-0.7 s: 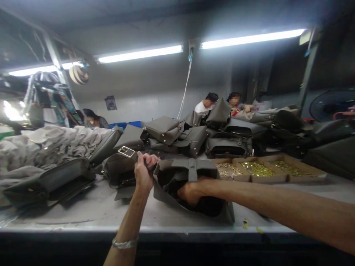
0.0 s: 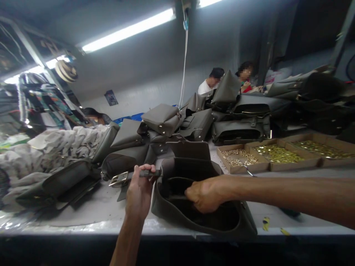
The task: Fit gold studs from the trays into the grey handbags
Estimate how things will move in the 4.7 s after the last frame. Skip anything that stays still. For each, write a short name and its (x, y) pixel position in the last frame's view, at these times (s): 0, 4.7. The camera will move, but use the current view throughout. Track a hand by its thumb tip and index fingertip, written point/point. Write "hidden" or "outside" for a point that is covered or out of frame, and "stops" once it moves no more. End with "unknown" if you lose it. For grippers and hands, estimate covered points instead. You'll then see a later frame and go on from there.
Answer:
right hand: (201, 207)/(196, 205) (267, 171)/(265, 174)

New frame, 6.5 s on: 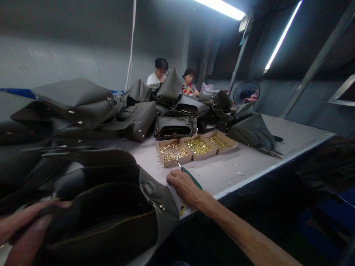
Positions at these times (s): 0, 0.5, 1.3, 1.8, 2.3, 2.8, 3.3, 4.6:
grey handbag with buckle strap: hidden hidden (101, 222) (69, 241) (57, 249) (63, 243) (66, 250) (102, 230)
small gold stud: hidden hidden hidden (29, 206) (26, 206) (47, 197) hidden (9, 226)
right hand: (173, 181)/(171, 186) (174, 173)/(176, 176) (144, 168)/(148, 170) (34, 205)/(41, 211) (24, 208)/(37, 207) (40, 196)/(55, 196) (59, 198)/(58, 199) (3, 232)/(13, 233)

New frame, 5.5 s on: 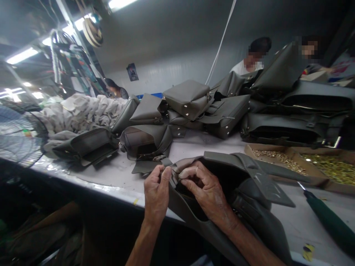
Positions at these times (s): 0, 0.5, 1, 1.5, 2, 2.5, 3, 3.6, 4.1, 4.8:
grey handbag with buckle strap: (227, 211) (222, 200) (221, 197) (226, 198) (228, 205) (230, 203) (231, 206) (225, 205) (226, 207) (229, 197)
green-handled screwdriver: (327, 222) (327, 222) (327, 222) (327, 222) (327, 222) (327, 222) (327, 222) (327, 222) (335, 216) (211, 192)
left hand: (170, 166)/(170, 176) (172, 165)/(173, 176) (173, 165)/(175, 175) (176, 168)/(176, 171) (177, 170)/(174, 169) (174, 168)/(173, 170) (174, 169)/(171, 168) (180, 175)/(173, 168) (180, 165)/(177, 164) (178, 161)/(177, 164)
right hand: (183, 179)/(183, 181) (182, 177)/(182, 180) (183, 174)/(182, 175) (183, 176)/(185, 178) (184, 176)/(188, 177) (183, 177)/(191, 177) (182, 175)/(189, 179) (188, 177)/(188, 177) (321, 207)/(325, 207) (207, 198)/(192, 178)

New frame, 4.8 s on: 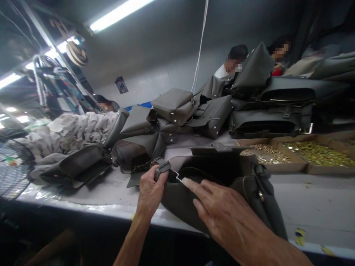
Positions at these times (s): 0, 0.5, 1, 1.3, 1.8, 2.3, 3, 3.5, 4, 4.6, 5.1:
grey handbag with buckle strap: (219, 196) (218, 198) (217, 199) (215, 194) (210, 191) (210, 190) (209, 192) (207, 189) (186, 190) (206, 198) (175, 201)
green-handled screwdriver: (200, 194) (198, 192) (205, 198) (188, 188) (193, 191) (185, 187) (185, 184) (184, 183) (348, 190) (267, 185) (267, 185)
left hand: (167, 169)/(168, 171) (167, 171)/(168, 173) (169, 171)/(168, 172) (168, 169)/(167, 170) (170, 167)/(167, 168) (169, 167)/(167, 169) (167, 167)/(168, 168) (170, 171)/(170, 174) (158, 149)/(155, 145) (200, 156)/(208, 153) (181, 155)/(174, 154)
right hand: (197, 200)/(182, 183) (196, 189)/(184, 181) (195, 182)/(186, 177) (186, 186)/(178, 177) (187, 176)/(181, 175) (179, 189)/(175, 176) (179, 186)/(174, 175) (180, 184)/(172, 179) (321, 185)/(298, 172) (235, 170)/(228, 161) (200, 180)/(185, 157)

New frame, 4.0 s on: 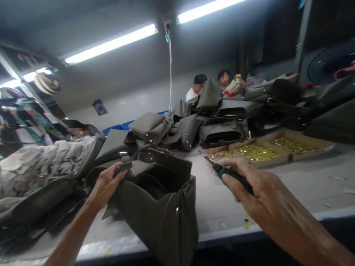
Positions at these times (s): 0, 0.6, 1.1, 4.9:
grey handbag with buckle strap: (158, 203) (171, 205) (145, 215) (168, 220)
green-handled screwdriver: (230, 176) (219, 180) stops
left hand: (130, 169)/(128, 166) (166, 169)/(173, 166) (152, 171)/(147, 171) (152, 202)/(146, 199)
right hand: (221, 175)/(215, 170) (194, 176)/(191, 169) (165, 191)/(151, 173) (201, 194)/(202, 197)

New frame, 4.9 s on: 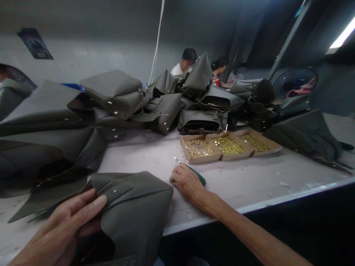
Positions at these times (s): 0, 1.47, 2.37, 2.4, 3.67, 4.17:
grey handbag with buckle strap: (128, 218) (124, 226) (125, 228) (123, 228) (124, 222) hidden
left hand: (104, 200)/(98, 192) (108, 202)/(102, 196) (111, 198)/(108, 204) (111, 197)/(109, 204) (108, 195)/(104, 192) unknown
right hand: (172, 182)/(172, 185) (178, 179)/(175, 183) (178, 178)/(177, 180) (178, 177)/(177, 180) (182, 183)/(179, 187) (169, 183)/(165, 185)

